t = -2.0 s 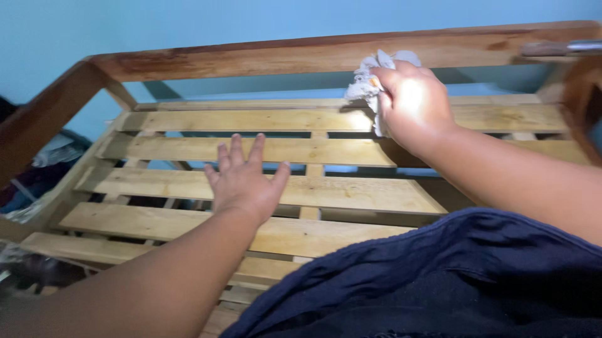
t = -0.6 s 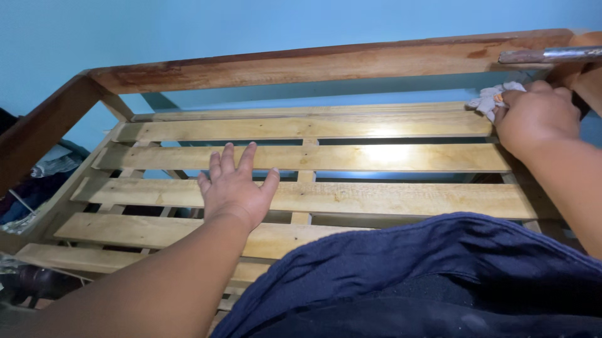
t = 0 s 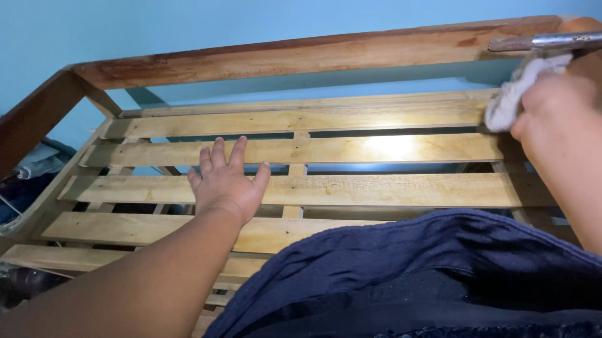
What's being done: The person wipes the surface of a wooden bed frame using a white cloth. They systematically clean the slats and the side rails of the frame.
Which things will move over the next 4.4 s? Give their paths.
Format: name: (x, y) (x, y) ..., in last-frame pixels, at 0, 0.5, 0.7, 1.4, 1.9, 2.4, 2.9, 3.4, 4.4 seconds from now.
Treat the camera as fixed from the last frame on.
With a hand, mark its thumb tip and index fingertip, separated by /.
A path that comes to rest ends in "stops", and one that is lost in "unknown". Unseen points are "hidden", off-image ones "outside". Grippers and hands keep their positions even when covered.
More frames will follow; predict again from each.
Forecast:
white cloth: (513, 94) (497, 100) (494, 102) (438, 157) (375, 155) (485, 144) (358, 181) (191, 221) (162, 255)
left hand: (266, 166)/(240, 136) (266, 165)/(240, 137) (266, 165)/(240, 137) (268, 165)/(242, 137) (268, 166)/(242, 138) (264, 164)/(237, 136) (198, 201)/(192, 161) (163, 217)/(156, 178) (161, 215)/(155, 180)
right hand: (521, 90)/(539, 82) (501, 97)/(531, 91) (494, 100)/(525, 93) (443, 146)/(431, 128) (387, 179)/(379, 161) (485, 173)/(482, 143) (362, 203)/(364, 175) (203, 240)/(207, 215) (169, 299)/(159, 272)

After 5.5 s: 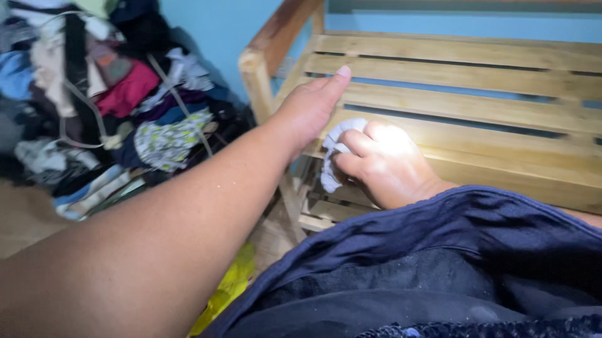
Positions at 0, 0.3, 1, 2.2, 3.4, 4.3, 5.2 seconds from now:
white cloth: (336, 148) (320, 157) (385, 157) (303, 155) (530, 90) (479, 82) (413, 80)
left hand: (347, 69)/(354, 85) (323, 79)/(331, 92) (307, 103)/(312, 100) (279, 142)/(280, 135) (411, 121)/(387, 87) (412, 124)/(388, 91) (416, 125)/(392, 89)
right hand: (353, 185)/(343, 165) (344, 174)/(336, 163) (402, 173)/(391, 152) (321, 160)/(308, 149) (505, 113)/(512, 95) (481, 120)/(472, 79) (409, 107)/(394, 82)

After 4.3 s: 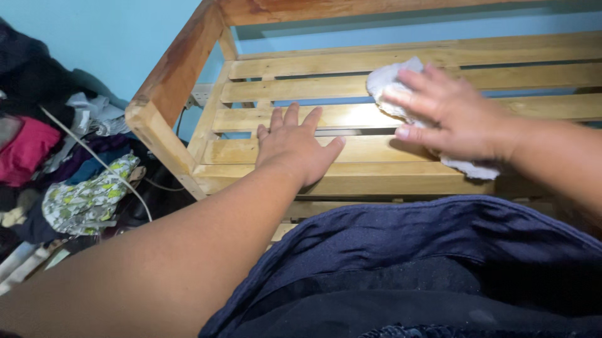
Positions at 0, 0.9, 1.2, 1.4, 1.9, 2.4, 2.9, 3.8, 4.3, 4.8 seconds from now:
white cloth: (400, 92) (339, 94) (483, 92) (498, 93) (535, 96) (443, 99) (593, 111) (397, 136) (406, 131) (414, 125)
right hand: (407, 130)/(394, 89) (339, 121)/(321, 97) (484, 121)/(465, 97) (488, 111)/(482, 91) (487, 102)/(481, 92) (437, 118)/(429, 105) (555, 121)/(570, 102) (399, 154)/(379, 141) unknown

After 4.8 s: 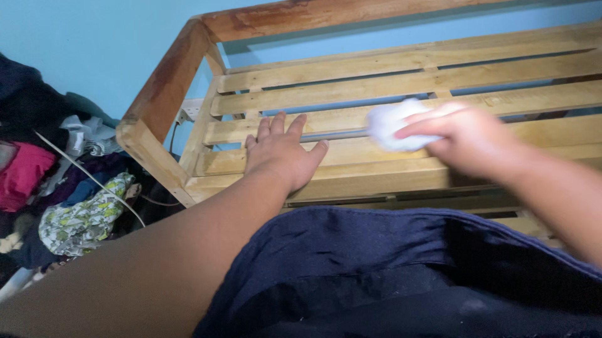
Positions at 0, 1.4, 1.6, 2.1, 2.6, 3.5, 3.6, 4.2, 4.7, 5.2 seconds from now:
white cloth: (400, 126) (393, 83) (355, 106) (405, 102) outside outside outside outside (503, 29) outside
left hand: (325, 145)/(300, 114) (324, 144)/(298, 113) (324, 146)/(299, 115) (332, 145)/(304, 112) (447, 102)/(400, 77) (472, 106)/(429, 76) (471, 106)/(428, 77) (466, 109)/(424, 81) (468, 107)/(425, 78) (461, 107)/(420, 80)
right hand: (436, 146)/(405, 138) (415, 85)/(402, 56) (361, 132)/(350, 106) (426, 118)/(409, 105) outside outside outside outside outside outside

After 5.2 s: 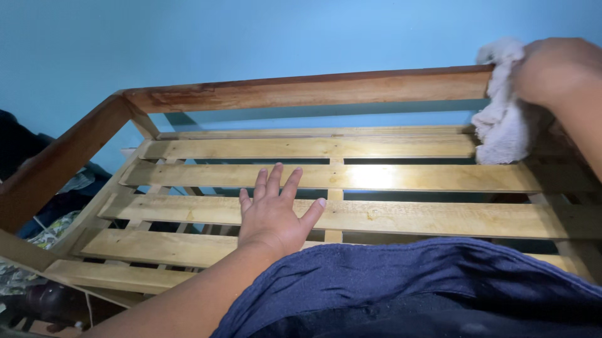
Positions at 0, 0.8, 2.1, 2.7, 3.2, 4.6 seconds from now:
white cloth: (501, 108) (560, 47) (311, 91) (198, 129) (157, 131) (174, 125)
right hand: (526, 78)/(529, 70) (533, 45)/(538, 32) (317, 92)/(301, 76) (173, 100)/(160, 89) (118, 102)/(109, 96) (157, 77)/(154, 71)

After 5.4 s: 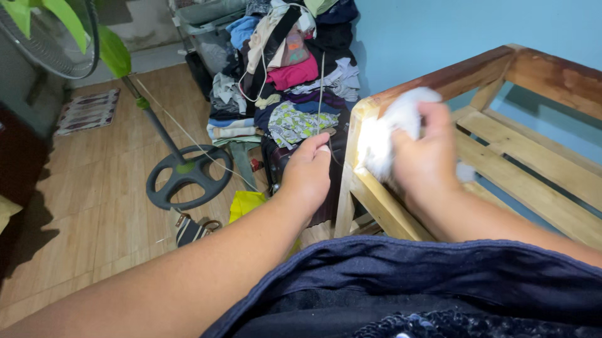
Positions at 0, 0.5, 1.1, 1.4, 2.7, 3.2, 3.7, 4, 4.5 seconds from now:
white cloth: (388, 134) (349, 133) (394, 184) (361, 145) (365, 154) (368, 153) (367, 156) (380, 151) (405, 151)
left hand: (328, 146)/(329, 133) (324, 133)/(342, 137) (324, 131)/(343, 140) (325, 131)/(342, 140) (349, 144)/(334, 151) (353, 148)/(337, 151) (352, 146)/(336, 150) (353, 149)/(336, 148) (352, 142)/(335, 149)
right hand: (399, 131)/(417, 106) (346, 142)/(358, 126) (377, 174)/(381, 168) (363, 133)/(378, 106) (377, 169)/(362, 157) (387, 173)/(371, 162) (378, 160)/(369, 155) (392, 144)/(379, 135) (414, 137)/(404, 128)

